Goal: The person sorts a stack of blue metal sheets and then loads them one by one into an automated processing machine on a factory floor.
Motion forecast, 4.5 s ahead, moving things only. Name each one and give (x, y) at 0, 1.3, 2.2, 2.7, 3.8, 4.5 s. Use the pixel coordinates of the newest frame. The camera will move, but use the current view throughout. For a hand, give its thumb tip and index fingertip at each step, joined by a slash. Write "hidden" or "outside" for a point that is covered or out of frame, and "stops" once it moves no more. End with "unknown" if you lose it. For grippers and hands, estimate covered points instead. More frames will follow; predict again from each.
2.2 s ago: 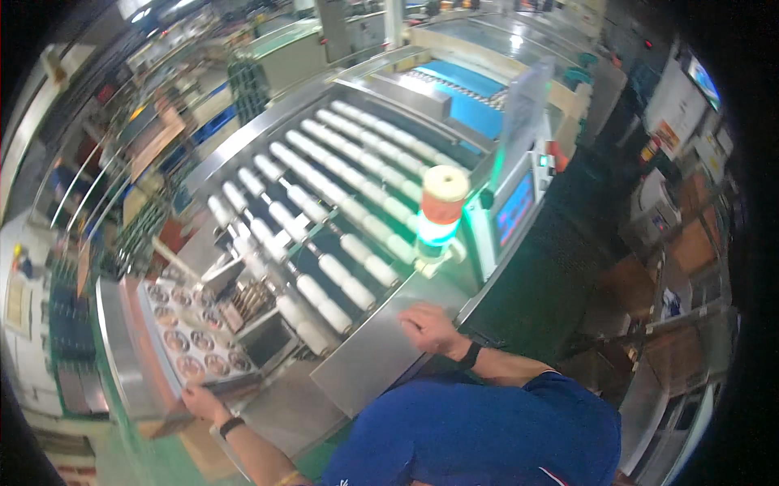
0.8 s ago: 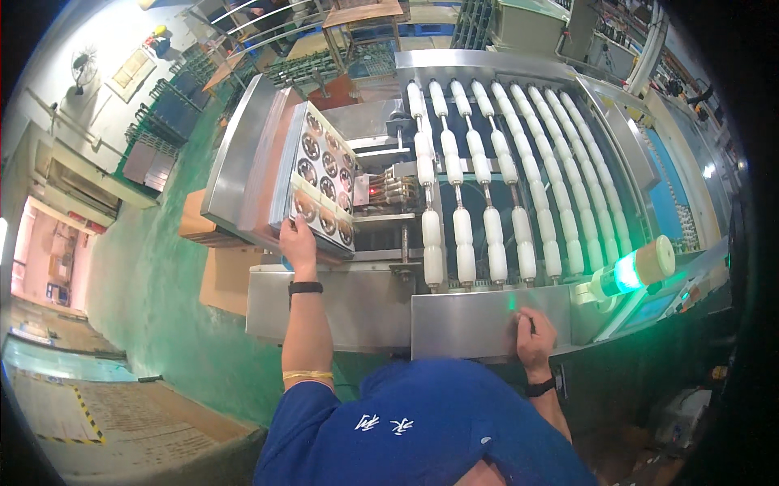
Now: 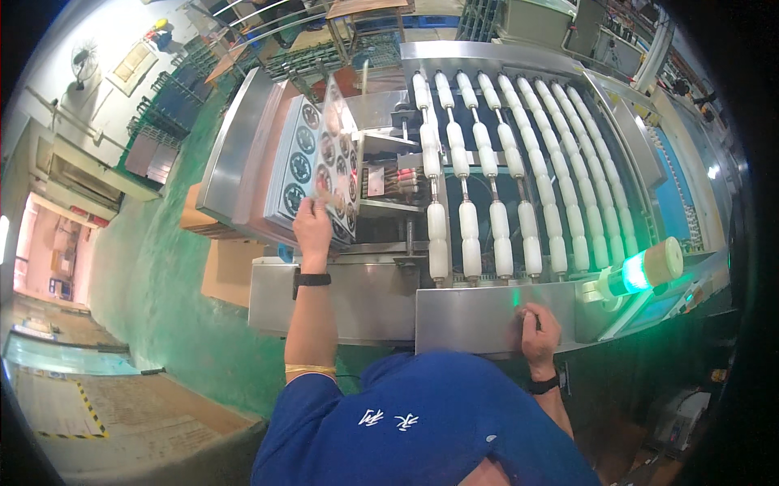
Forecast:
blue metal sheet with circle patterns: (337, 160) (672, 173) stops
blue metal sheet with circle patterns: (307, 164) (320, 171) (326, 171) (331, 174) (317, 173) (324, 173)
left hand: (319, 202)/(315, 201) (293, 216)/(283, 202) (286, 207)/(281, 216) (291, 207)/(288, 212) (282, 208)/(278, 216) (287, 210)/(284, 219)

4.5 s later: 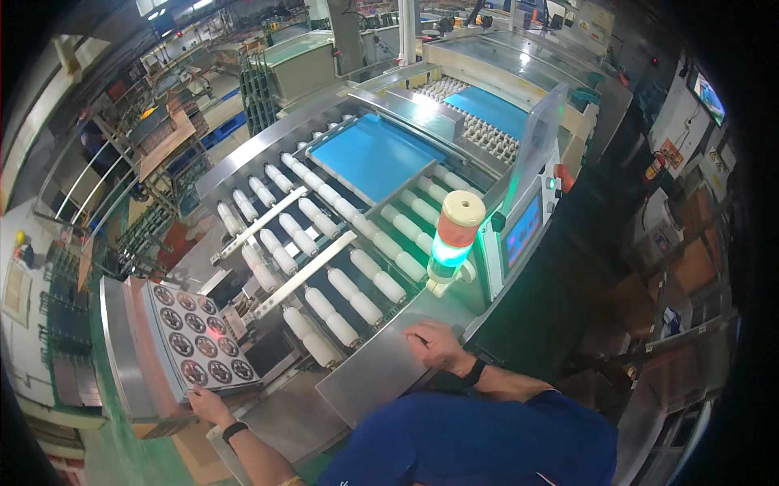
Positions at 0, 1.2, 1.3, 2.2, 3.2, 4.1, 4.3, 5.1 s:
blue metal sheet with circle patterns: (200, 339) (202, 338) (203, 337) (199, 337) (181, 350) (173, 342) (185, 325) (209, 305)
blue metal sheet with circle patterns: hidden hidden hidden hidden hidden (170, 349) (170, 349) (185, 343)
left hand: (194, 385)/(198, 393) (192, 384)/(195, 392) (192, 385)/(195, 392) (198, 393)/(201, 396) (205, 379)/(210, 384) (207, 365)/(208, 369) (227, 357)/(218, 352) (200, 387)/(187, 384)

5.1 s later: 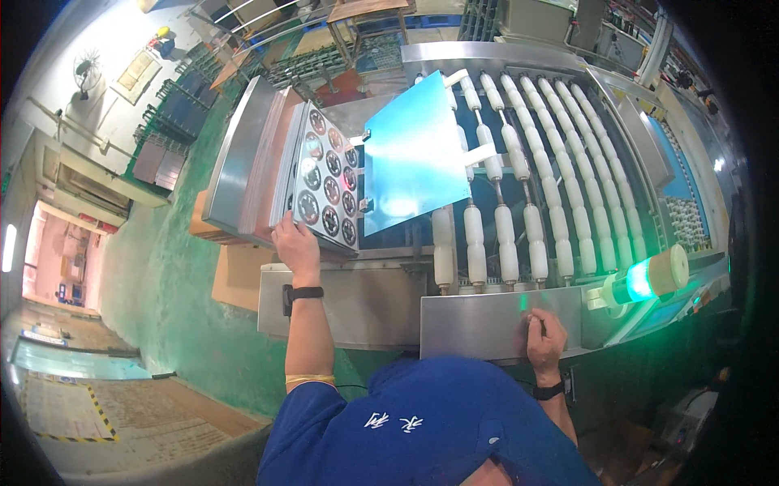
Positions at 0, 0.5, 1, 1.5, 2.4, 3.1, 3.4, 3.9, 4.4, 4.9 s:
blue metal sheet with circle patterns: (325, 176) (327, 177) (333, 177) (340, 177) (338, 180) hidden hidden hidden hidden (346, 185)
left hand: (302, 224)/(291, 214) (297, 217)/(290, 221) (296, 218)/(290, 215) (298, 224)/(290, 224) (291, 220)/(285, 225) (289, 215)/(283, 215) (290, 214)/(287, 217) (284, 219)/(281, 221) unknown
right hand: (538, 317)/(536, 314) (538, 317)/(537, 313) (537, 319)/(535, 316) (535, 321)/(533, 316) (530, 320)/(531, 315) (522, 310)/(520, 304) (520, 309)/(519, 303) (521, 311)/(520, 307) (519, 311)/(518, 306) (525, 316)/(523, 310)

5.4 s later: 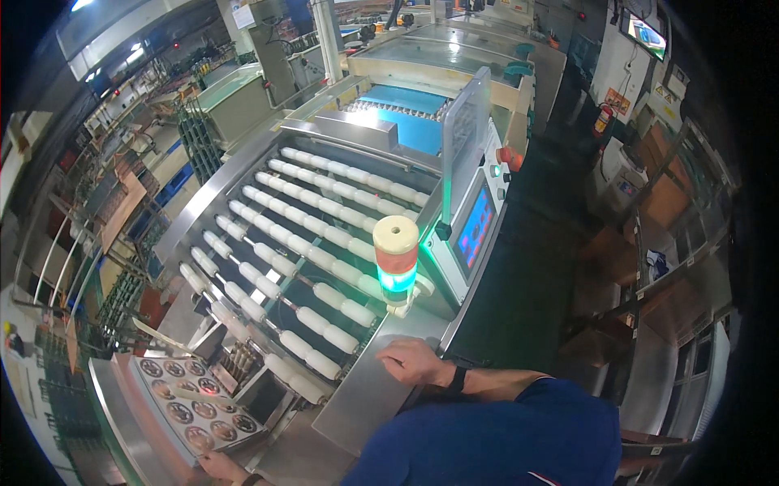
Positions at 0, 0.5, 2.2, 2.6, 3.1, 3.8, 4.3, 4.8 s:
blue metal sheet with circle patterns: (195, 403) (168, 413) (159, 428) (295, 207) stops
blue metal sheet with circle patterns: hidden hidden (176, 413) (184, 410) (187, 402) (195, 405) (193, 397) (195, 395)
left hand: (200, 448)/(207, 455) (209, 448)/(213, 452) (215, 427)/(212, 428) (212, 443)/(193, 445) (204, 439)/(197, 442) (207, 441)/(212, 445) stops
right hand: (389, 361)/(384, 358) (396, 352)/(392, 353) (398, 348)/(394, 347) (398, 350)/(393, 348) (397, 349)/(393, 348) (394, 356)/(389, 355) stops

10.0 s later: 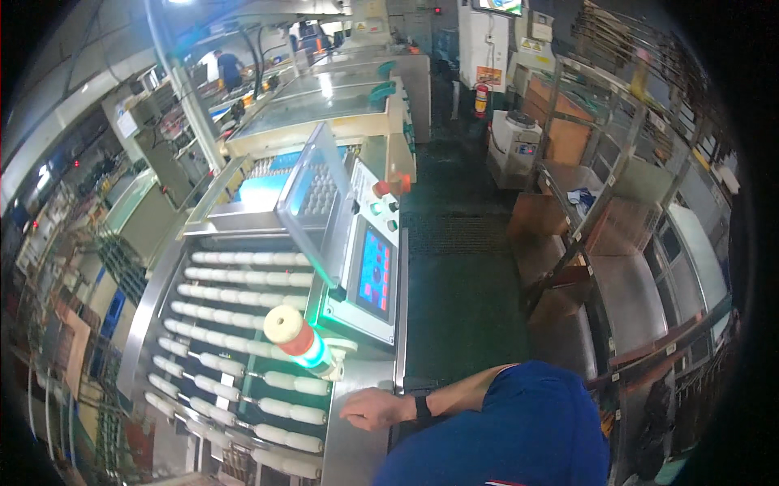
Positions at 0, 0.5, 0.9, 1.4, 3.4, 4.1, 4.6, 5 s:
blue metal sheet with circle patterns: outside outside outside (181, 400) stops

